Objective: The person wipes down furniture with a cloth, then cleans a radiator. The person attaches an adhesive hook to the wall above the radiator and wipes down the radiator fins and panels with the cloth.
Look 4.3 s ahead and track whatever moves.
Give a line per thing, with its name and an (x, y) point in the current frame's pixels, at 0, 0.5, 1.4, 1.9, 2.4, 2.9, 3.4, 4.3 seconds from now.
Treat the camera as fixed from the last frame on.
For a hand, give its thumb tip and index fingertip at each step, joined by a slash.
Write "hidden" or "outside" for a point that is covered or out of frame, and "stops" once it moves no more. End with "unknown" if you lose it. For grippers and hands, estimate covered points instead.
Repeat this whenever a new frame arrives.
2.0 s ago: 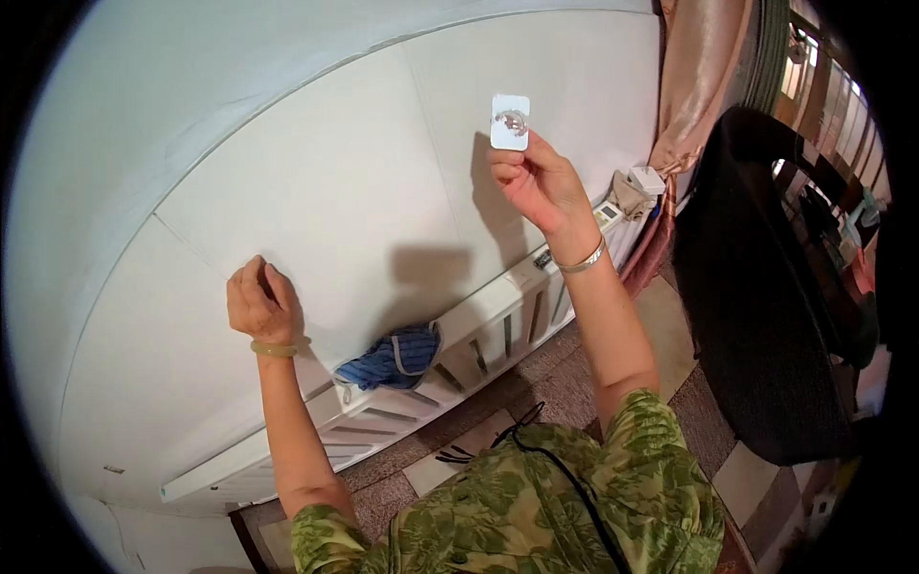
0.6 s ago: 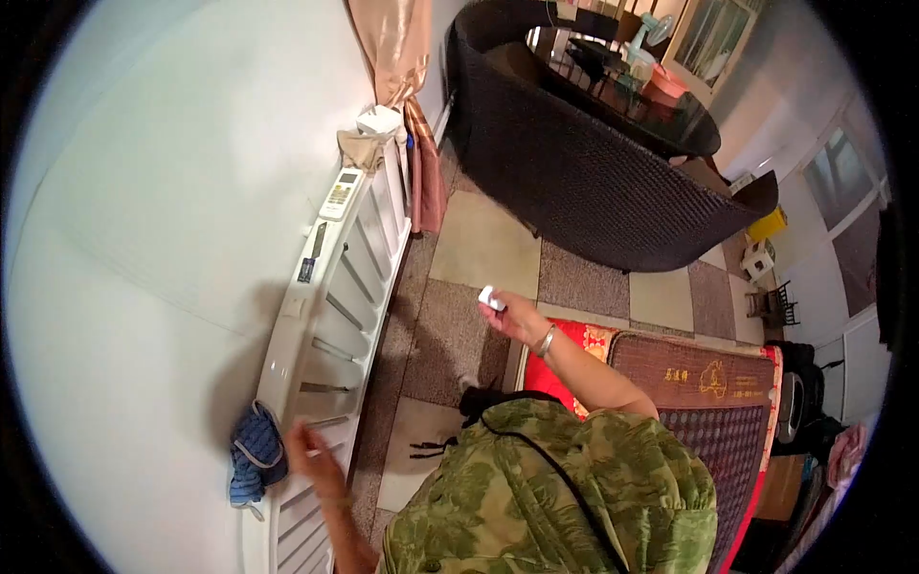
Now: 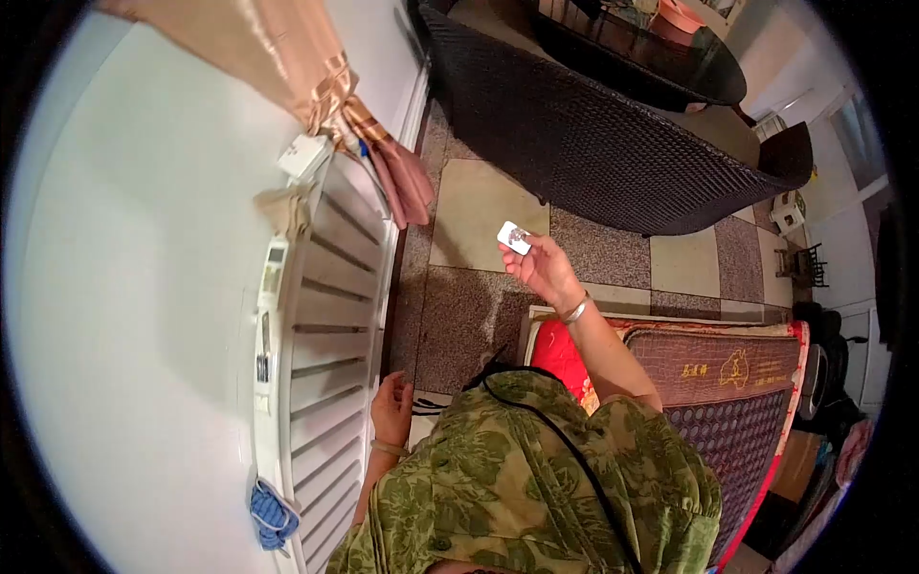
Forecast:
white adhesive hook: (514, 238) (552, 183) (616, 46) (650, 64) (645, 56) (645, 56) hidden hidden
left hand: (407, 386)/(401, 376) (419, 323)/(415, 319) (460, 170)/(457, 170) (548, 46)/(543, 37) (549, 47)/(545, 42) (539, 57)/(530, 39) (427, 326)/(425, 337) (548, 384)/(551, 378)
right hand: (523, 236)/(507, 233) (559, 191)/(556, 190) (624, 57)/(623, 59) (648, 68)/(650, 70) (644, 64)/(645, 66) (550, 23)/(546, 21) (392, 209)/(398, 224) (312, 471)/(287, 487)

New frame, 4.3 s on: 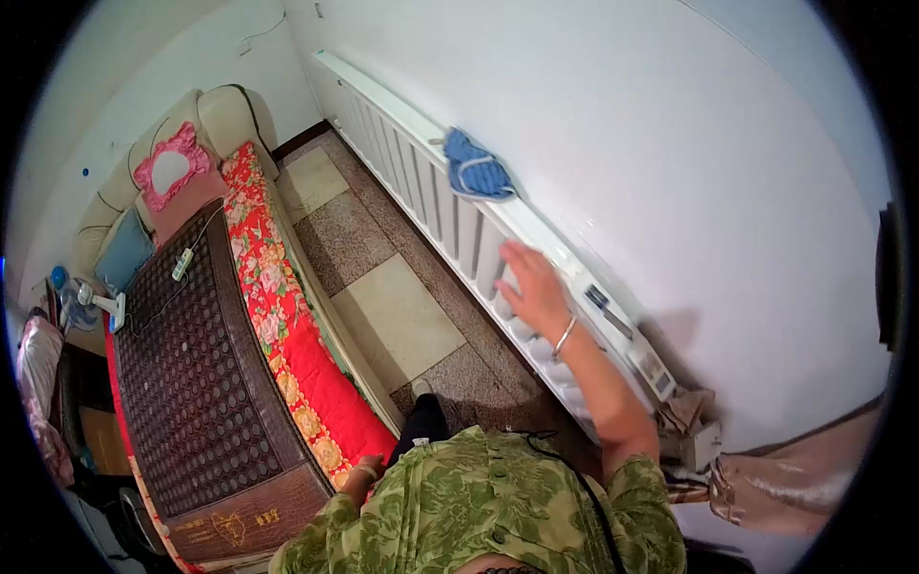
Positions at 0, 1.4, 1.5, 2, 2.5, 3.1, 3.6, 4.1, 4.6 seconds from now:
blue striped cloth: (475, 168) (365, 79) (366, 80) (359, 73) (331, 54) (331, 55) (318, 48) (367, 83) (317, 48)
small teal clip: (320, 53) (320, 53) (320, 53) (320, 53) (320, 53) (320, 52) (285, 66) hidden hidden
left hand: (383, 456)/(384, 460) (307, 294)/(312, 297) (304, 304)/(308, 308) (272, 277)/(278, 280) (290, 101)/(289, 101) (323, 53)/(321, 52) (285, 67)/(285, 69) stops
right hand: (499, 284)/(504, 247) (363, 98)/(364, 84) (367, 100)/(365, 86) (354, 90)/(355, 76) (326, 70)/(329, 60) (323, 65)/(327, 56) (312, 58)/(315, 51) (352, 88)/(357, 76) (307, 60)/(307, 52)

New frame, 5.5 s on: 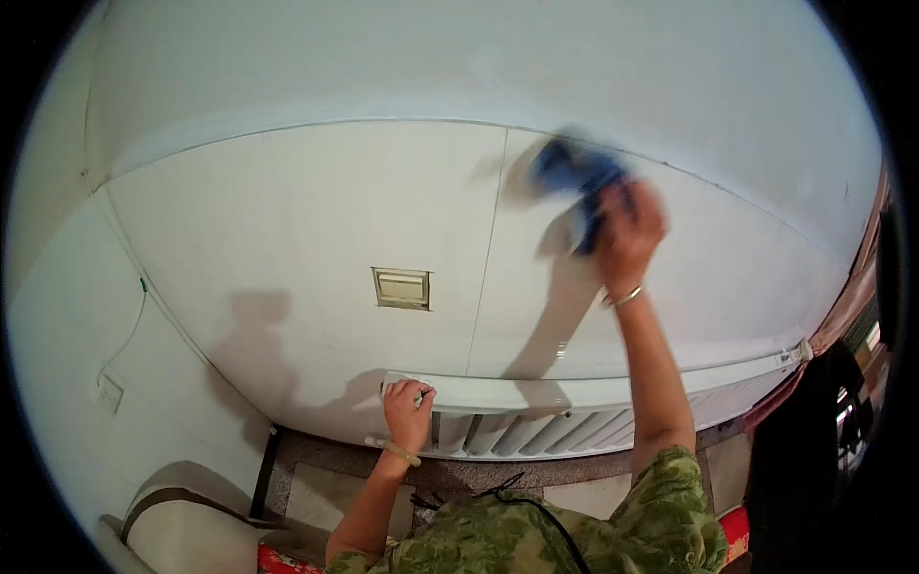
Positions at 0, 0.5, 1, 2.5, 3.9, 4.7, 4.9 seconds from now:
blue striped cloth: (582, 181) (582, 234) (591, 298) (558, 379) (467, 440) (518, 455) (531, 454)
small teal clip: (419, 397) (403, 402) (394, 387) (391, 383) (499, 372) stops
left hand: (433, 394)/(427, 392) (419, 395)/(413, 396) (411, 386)/(407, 384) (406, 382)/(399, 373) (435, 397)/(438, 376) (479, 406)/(493, 375) (483, 408)/(498, 377)
right hand: (597, 221)/(600, 199) (601, 257)/(603, 242) (588, 322)/(594, 301) (562, 406)/(562, 387) (490, 433)/(487, 433) (526, 447)/(522, 452) (537, 448)/(533, 447)

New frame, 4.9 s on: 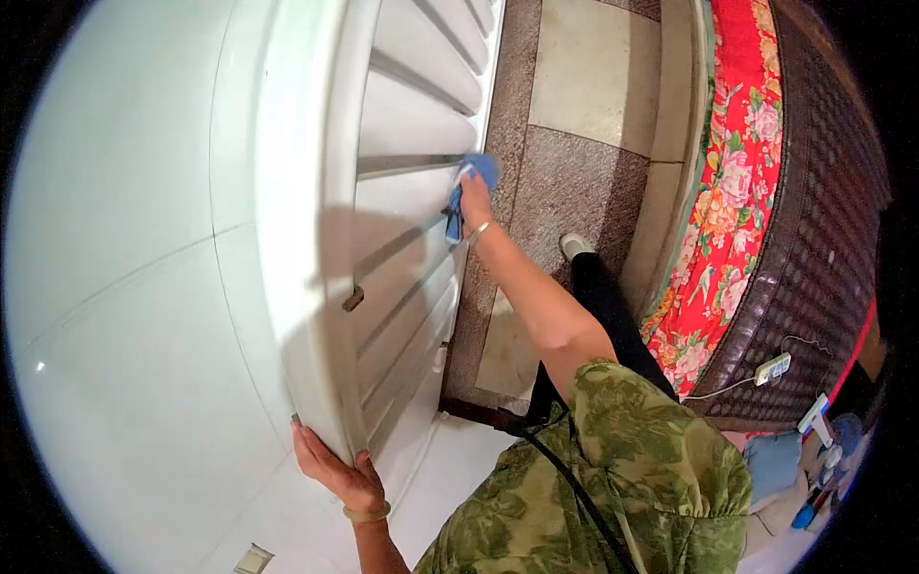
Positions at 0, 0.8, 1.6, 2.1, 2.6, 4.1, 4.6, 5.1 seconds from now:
blue striped cloth: (471, 187) (467, 148) (456, 268) (430, 295) (449, 318) (472, 244) (470, 277) (476, 272)
right hand: (461, 179)/(460, 176) (460, 132)/(457, 121) (450, 268)/(453, 262) (426, 300)/(419, 287) (441, 317)/(450, 301) (473, 265)/(461, 245) (476, 286)/(464, 269) (470, 287)/(454, 281)

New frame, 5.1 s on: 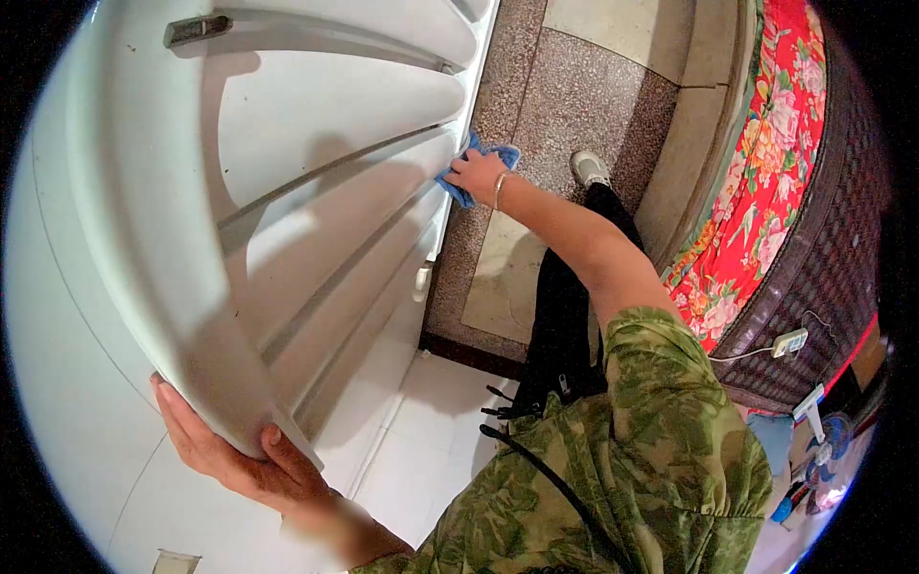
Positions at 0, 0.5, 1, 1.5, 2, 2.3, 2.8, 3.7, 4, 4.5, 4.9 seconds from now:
blue striped cloth: (475, 168) (451, 216) (465, 213) (453, 268) (501, 105) (489, 62) (492, 22) outside hidden outside outside
left hand: (262, 422)/(170, 388) (263, 415)/(170, 385) (259, 416)/(175, 391) (265, 416)/(182, 386) (263, 417)/(169, 390) (265, 418)/(170, 388) (272, 420)/(171, 390) (279, 438)/(169, 399) (273, 435)/(173, 398) (289, 410)/(201, 383) unknown
right hand: (467, 187)/(445, 179) (460, 233)/(455, 210) (456, 231)/(437, 222) (444, 273)/(424, 265) (503, 135)/(495, 106) (481, 97)/(461, 73) (494, 43)/(489, 16) outside unknown

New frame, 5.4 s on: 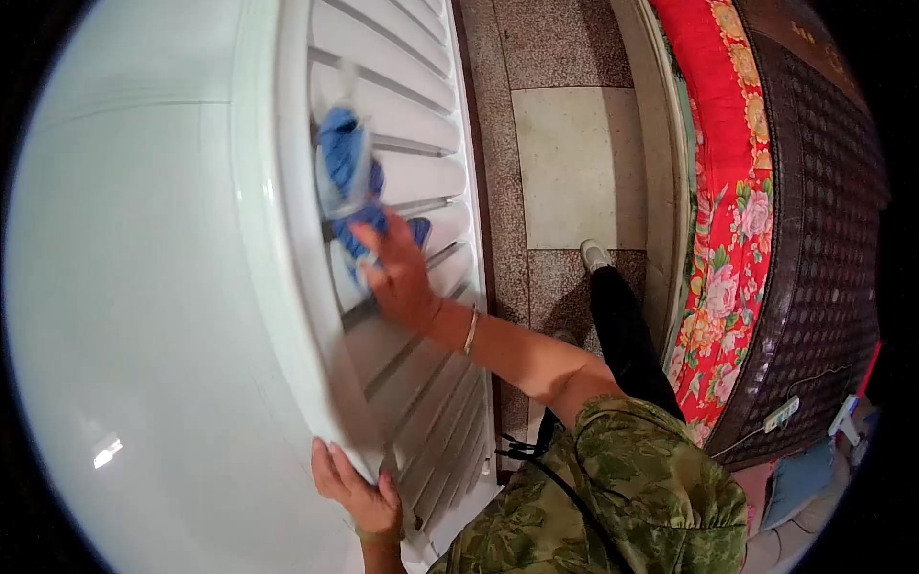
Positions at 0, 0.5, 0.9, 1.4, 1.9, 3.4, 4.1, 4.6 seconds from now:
blue striped cloth: (355, 194) (430, 171) (461, 120) (331, 15) (404, 81) (478, 244) (433, 4) outside
left hand: (386, 471)/(329, 448) (383, 477)/(335, 454) (383, 482)/(338, 459) (384, 479)/(339, 454) (390, 481)/(353, 459) (342, 301)/(258, 248) (339, 318)/(264, 267) (352, 348)/(283, 303)
right hand: (370, 257)/(361, 213) (420, 197)/(424, 170) (452, 137)/(454, 127) (342, 56)/(340, 26) (398, 99)/(399, 83) (473, 234)/(472, 237) (431, 13)/(430, 20) (417, 3)/(418, 3)

